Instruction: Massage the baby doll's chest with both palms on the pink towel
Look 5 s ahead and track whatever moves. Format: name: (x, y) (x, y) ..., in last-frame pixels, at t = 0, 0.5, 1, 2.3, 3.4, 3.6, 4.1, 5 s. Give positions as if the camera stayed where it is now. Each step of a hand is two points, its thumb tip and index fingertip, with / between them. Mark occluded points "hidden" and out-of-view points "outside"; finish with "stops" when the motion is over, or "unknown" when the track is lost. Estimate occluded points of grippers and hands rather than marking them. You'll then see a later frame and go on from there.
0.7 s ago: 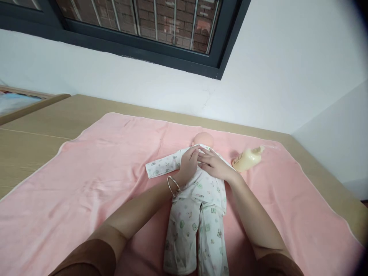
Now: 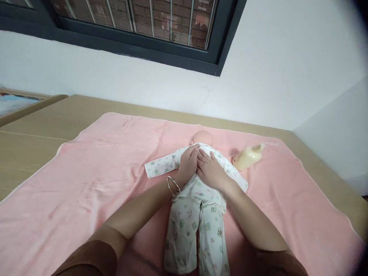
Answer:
left hand: (195, 150)/(201, 146) (196, 151)/(202, 147) (201, 156)/(199, 148) (203, 162)/(200, 153) (201, 156)/(199, 150) stops
right hand: (197, 167)/(189, 155) (199, 157)/(200, 147) (206, 155)/(208, 155) (209, 161)/(207, 158) (207, 155)/(208, 156) (207, 155)/(209, 156) (207, 155)/(209, 157) (207, 155)/(207, 145)

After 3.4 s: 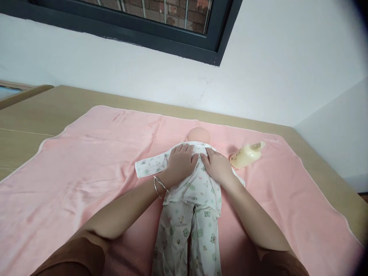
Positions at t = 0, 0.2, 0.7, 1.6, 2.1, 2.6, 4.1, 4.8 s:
left hand: (196, 154)/(194, 148) (197, 154)/(194, 148) (196, 154)/(193, 148) (196, 154)/(193, 147) (203, 167)/(200, 154) (200, 168)/(196, 154) (199, 156)/(197, 147) (200, 156)/(197, 146)
right hand: (203, 154)/(204, 154) (203, 154)/(205, 154) (203, 153)/(205, 155) (202, 153)/(204, 142) (206, 164)/(205, 155) (200, 162)/(203, 152) (202, 156)/(205, 145) (203, 157)/(204, 145)

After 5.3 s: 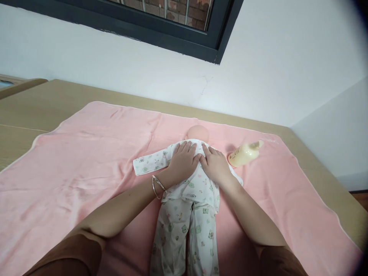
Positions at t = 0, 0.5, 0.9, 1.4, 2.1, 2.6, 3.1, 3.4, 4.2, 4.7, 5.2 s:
left hand: (198, 155)/(196, 145) (200, 165)/(203, 154) (197, 156)/(193, 144) (195, 155)/(193, 144) (196, 156)/(195, 146) (195, 154)/(194, 143) (196, 155)/(194, 144) (195, 153)/(195, 144) (190, 146)/(195, 145) (191, 149)/(195, 145) (190, 148)/(192, 143)
right hand: (201, 155)/(203, 144) (200, 165)/(201, 151) (202, 152)/(201, 145) (203, 155)/(203, 145) (202, 158)/(204, 148) (202, 154)/(203, 144) (202, 153)/(202, 145) (204, 155)/(203, 143) (195, 161)/(195, 145) (193, 161)/(191, 147) (193, 166)/(191, 152)

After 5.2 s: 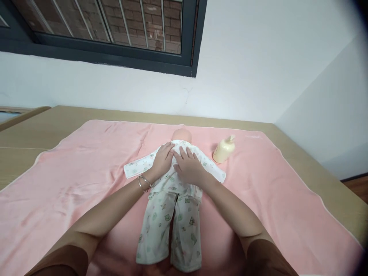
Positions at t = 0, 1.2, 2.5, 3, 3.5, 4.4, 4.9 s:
left hand: (173, 149)/(176, 145) (217, 135)/(228, 142) (147, 161)/(157, 120) (185, 209)/(184, 141) unknown
right hand: (175, 164)/(174, 152) (231, 141)/(225, 144) unknown

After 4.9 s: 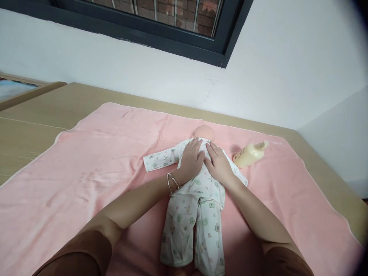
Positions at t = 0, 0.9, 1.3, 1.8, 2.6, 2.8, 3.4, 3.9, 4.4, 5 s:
left hand: (201, 151)/(203, 141) (202, 155)/(199, 148) (203, 156)/(202, 149) (202, 153)/(200, 145) (201, 154)/(197, 155) (202, 154)/(198, 151) (202, 154)/(198, 145) stops
right hand: (204, 156)/(205, 144) (207, 160)/(211, 149) (207, 160)/(209, 150) (206, 155)/(209, 144) (207, 158)/(210, 152) (207, 157)/(209, 149) stops

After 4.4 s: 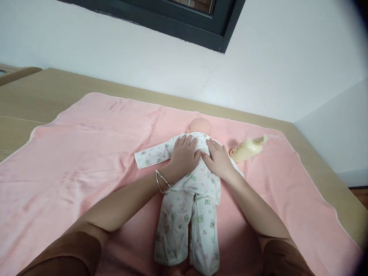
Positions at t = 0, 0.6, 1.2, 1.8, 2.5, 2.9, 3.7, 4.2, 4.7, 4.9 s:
left hand: (198, 150)/(196, 140) (199, 152)/(193, 139) (199, 152)/(194, 138) (199, 151)/(195, 142) (198, 151)/(193, 138) (198, 151)/(193, 138) (198, 151)/(194, 138) (197, 154)/(196, 149) (195, 158)/(195, 146) (197, 153)/(193, 144)
right hand: (203, 152)/(205, 141) (205, 151)/(207, 142) (204, 153)/(207, 142) (204, 155)/(206, 146) (203, 153)/(206, 141) (203, 154)/(206, 141) (203, 153)/(206, 141) (203, 160)/(202, 149) (206, 158)/(203, 153) (205, 154)/(205, 151)

